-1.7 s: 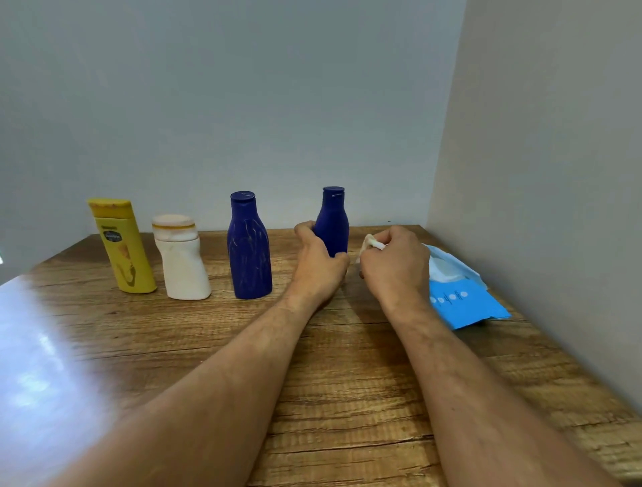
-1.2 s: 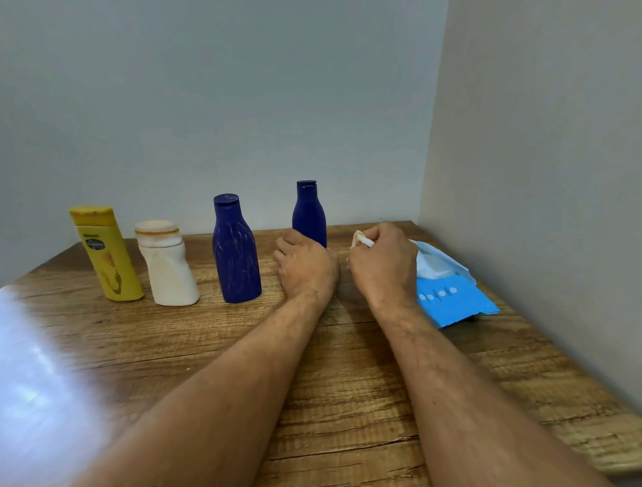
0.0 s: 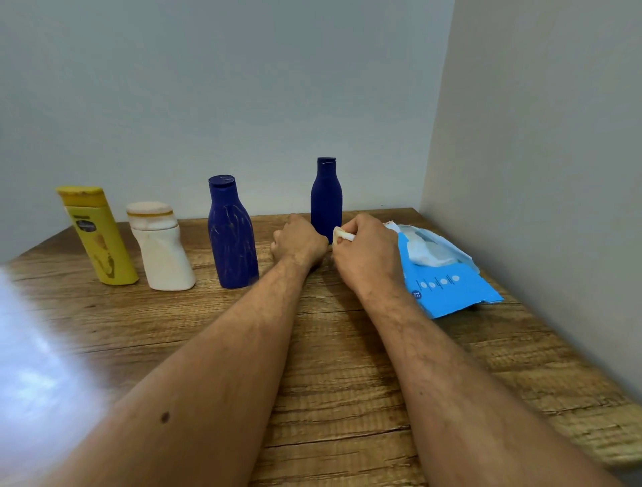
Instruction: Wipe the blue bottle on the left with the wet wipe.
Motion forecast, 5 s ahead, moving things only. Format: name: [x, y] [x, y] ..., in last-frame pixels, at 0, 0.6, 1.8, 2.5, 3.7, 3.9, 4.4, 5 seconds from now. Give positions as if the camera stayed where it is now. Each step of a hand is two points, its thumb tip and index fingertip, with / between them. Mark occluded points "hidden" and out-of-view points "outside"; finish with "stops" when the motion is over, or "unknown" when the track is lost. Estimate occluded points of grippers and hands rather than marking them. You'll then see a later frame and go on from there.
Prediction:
dark blue plastic bottle: [232, 235] [232, 235] [264, 235] [279, 248] [284, 248] [267, 241] [267, 230] [261, 220]
white wet wipe: [342, 235] [323, 235] [294, 216] [286, 213] [287, 210] [278, 239] [274, 226] [266, 240]
left hand: [324, 237]/[305, 226] [307, 277]/[303, 250] [254, 173]/[254, 155] [254, 192]/[269, 193] [267, 195]/[293, 208] [256, 201]/[272, 208] [249, 186]/[282, 201] [244, 205]/[253, 181]
right hand: [336, 238]/[345, 224] [326, 231]/[328, 223] [295, 210]/[292, 202] [279, 208]/[275, 201] [288, 208]/[276, 194] [275, 238]/[263, 230] [273, 226]/[262, 210] [263, 236]/[260, 231]

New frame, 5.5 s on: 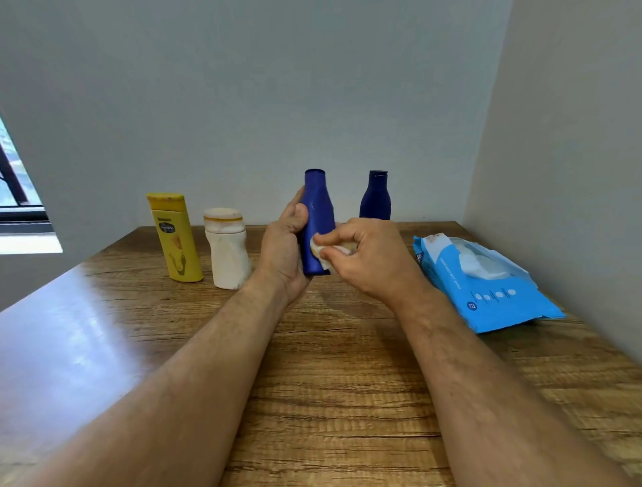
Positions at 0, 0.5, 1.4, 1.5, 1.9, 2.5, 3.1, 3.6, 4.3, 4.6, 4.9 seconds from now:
dark blue plastic bottle: [316, 223] [325, 237] [322, 225] [317, 223] [323, 227] [328, 224] [319, 225] [319, 222] [324, 226] [321, 231] [325, 232]
white wet wipe: [323, 250] [335, 235] [345, 231] [337, 244] [342, 231] [336, 241] [330, 261] [338, 239] [345, 225] [341, 230] [349, 224]
left hand: [304, 209]/[315, 191] [318, 214]/[331, 196] [301, 211]/[319, 197] [297, 210]/[315, 196] [305, 210]/[321, 196] [315, 210]/[328, 192] [302, 207]/[313, 192] [300, 205]/[315, 189] [304, 209]/[319, 196] [300, 214]/[314, 203] [314, 213]/[337, 212]
right hand: [317, 245]/[314, 234] [329, 228]/[329, 219] [339, 221]/[338, 218] [330, 238]/[330, 234] [336, 221]/[336, 218] [324, 240]/[322, 234] [318, 259]/[317, 256] [335, 235]/[332, 232] [342, 224]/[336, 219] [335, 235]/[333, 228] [339, 219]/[339, 215]

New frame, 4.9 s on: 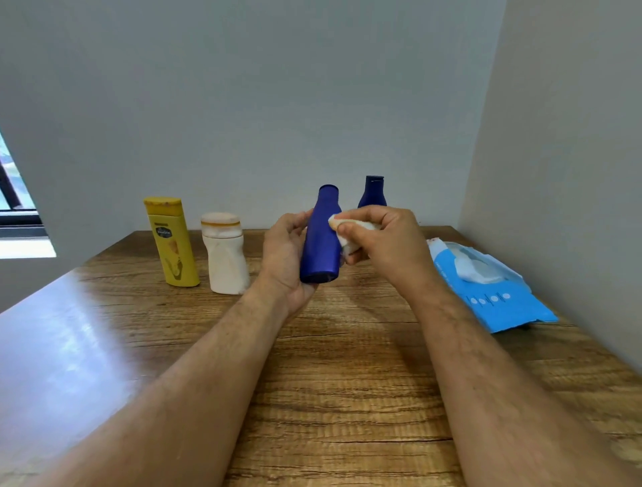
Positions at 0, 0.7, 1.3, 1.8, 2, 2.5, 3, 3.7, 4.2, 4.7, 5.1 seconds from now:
dark blue plastic bottle: [322, 236] [333, 237] [329, 237] [333, 238] [333, 228] [337, 223] [337, 223] [339, 226] [337, 224] [335, 221] [333, 234]
white wet wipe: [346, 228] [360, 217] [353, 222] [365, 208] [356, 212] [368, 203] [369, 201] [363, 206] [366, 209] [362, 193] [362, 190]
left hand: [312, 217]/[334, 216] [338, 249]/[348, 230] [325, 227]/[345, 229] [329, 229]/[350, 232] [332, 235]/[347, 221] [336, 235]/[346, 205] [350, 242]/[346, 200] [330, 245]/[334, 197] [347, 247]/[332, 191] [354, 243]/[334, 190] [326, 221]/[364, 221]
right hand: [336, 223]/[336, 219] [352, 210]/[351, 205] [347, 217]/[345, 210] [359, 205]/[356, 197] [351, 210]/[345, 200] [366, 200]/[362, 190] [365, 198]/[361, 189] [358, 206]/[356, 191] [360, 208]/[358, 197] [363, 200]/[360, 187] [369, 195]/[361, 184]

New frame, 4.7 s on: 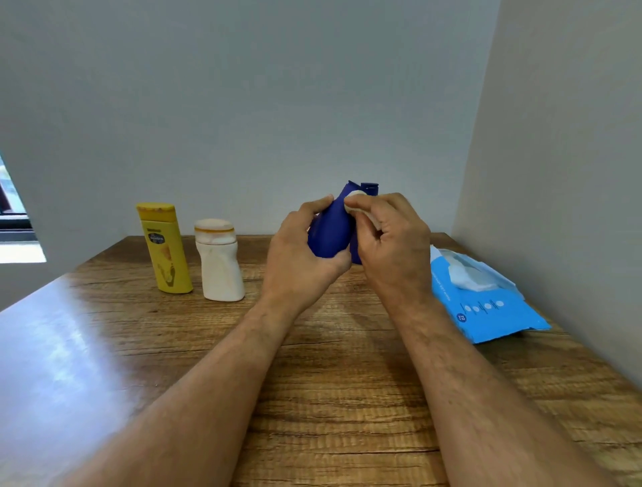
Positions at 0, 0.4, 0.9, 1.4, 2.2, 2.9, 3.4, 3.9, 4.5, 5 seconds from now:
dark blue plastic bottle: [330, 229] [327, 242] [318, 236] [319, 241] [318, 244] [313, 250] [307, 240] [319, 234] [315, 237] [317, 252]
white wet wipe: [356, 201] [357, 198] [350, 202] [337, 234] [335, 234] [327, 245] [326, 249] [343, 225] [335, 245] [333, 248]
left hand: [349, 250]/[329, 198] [321, 229]/[358, 229] [310, 220]/[356, 226] [311, 225]/[334, 229] [323, 226]/[331, 224] [310, 216]/[326, 232] [310, 211]/[332, 226] [305, 223]/[322, 223] [306, 216]/[326, 227] [314, 217]/[343, 236]
right hand: [358, 208]/[355, 195] [363, 203]/[355, 193] [354, 206]/[349, 193] [328, 232]/[328, 231] [327, 232]/[325, 227] [320, 249]/[311, 239] [318, 249]/[313, 237] [336, 225]/[335, 216] [329, 248]/[326, 241] [327, 250]/[321, 243]

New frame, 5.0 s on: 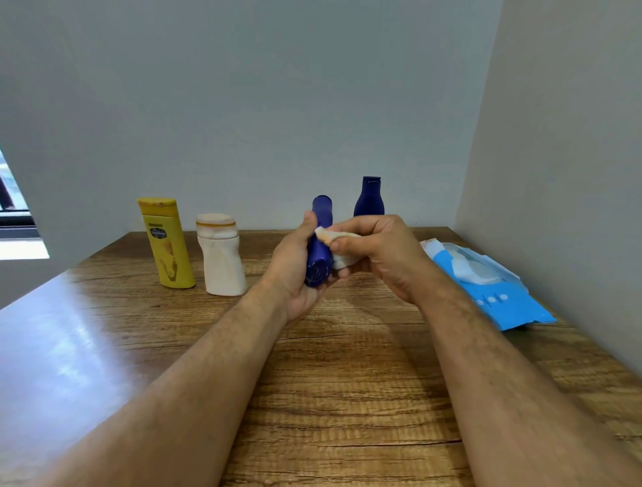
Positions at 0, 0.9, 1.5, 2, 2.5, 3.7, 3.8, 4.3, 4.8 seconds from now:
dark blue plastic bottle: [319, 245] [322, 232] [327, 234] [332, 237] [326, 249] [328, 256] [324, 257] [313, 234] [318, 227]
white wet wipe: [335, 241] [341, 231] [347, 240] [351, 223] [347, 230] [358, 221] [356, 223] [348, 224] [353, 218]
left hand: [316, 210]/[345, 229] [326, 203]/[351, 222] [321, 214]/[337, 226] [326, 221]/[337, 230] [319, 224]/[331, 232] [344, 239]/[344, 253] [329, 239]/[341, 241] [299, 214]/[322, 214] [341, 239]/[336, 217]
right hand: [329, 243]/[323, 236] [335, 231]/[332, 225] [338, 239]/[340, 238] [344, 220]/[345, 221] [338, 225]/[338, 226] [349, 215]/[349, 214] [347, 217]/[346, 216] [344, 220]/[341, 215] [348, 213]/[346, 208]

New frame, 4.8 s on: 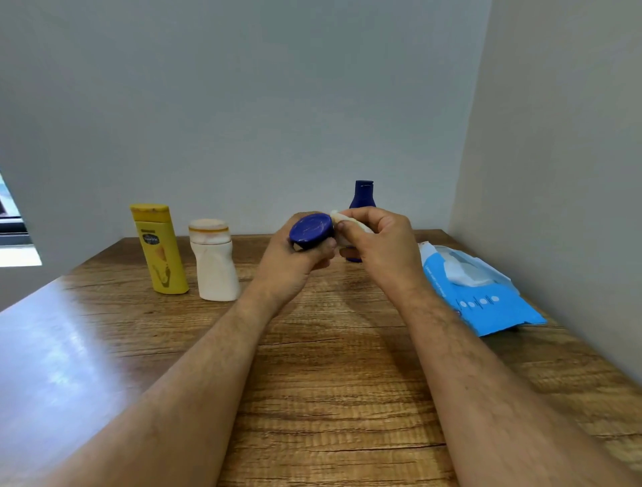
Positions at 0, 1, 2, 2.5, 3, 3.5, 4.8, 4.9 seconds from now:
dark blue plastic bottle: [311, 232] [303, 240] [303, 246] [305, 239] [302, 224] [315, 229] [310, 238] [308, 237]
white wet wipe: [345, 222] [323, 240] [319, 240] [324, 242] [334, 227] [347, 222] [342, 222] [340, 226]
left hand: [333, 243]/[329, 221] [316, 250]/[315, 227] [313, 253]/[316, 233] [321, 248]/[321, 226] [323, 230]/[319, 216] [317, 251]/[334, 220] [303, 268]/[317, 223] [301, 268]/[314, 223]
right hand: [340, 217]/[339, 212] [314, 242]/[312, 228] [310, 241]/[306, 228] [313, 242]/[312, 232] [324, 223]/[321, 213] [342, 214]/[340, 206] [342, 223]/[334, 207] [338, 228]/[331, 215]

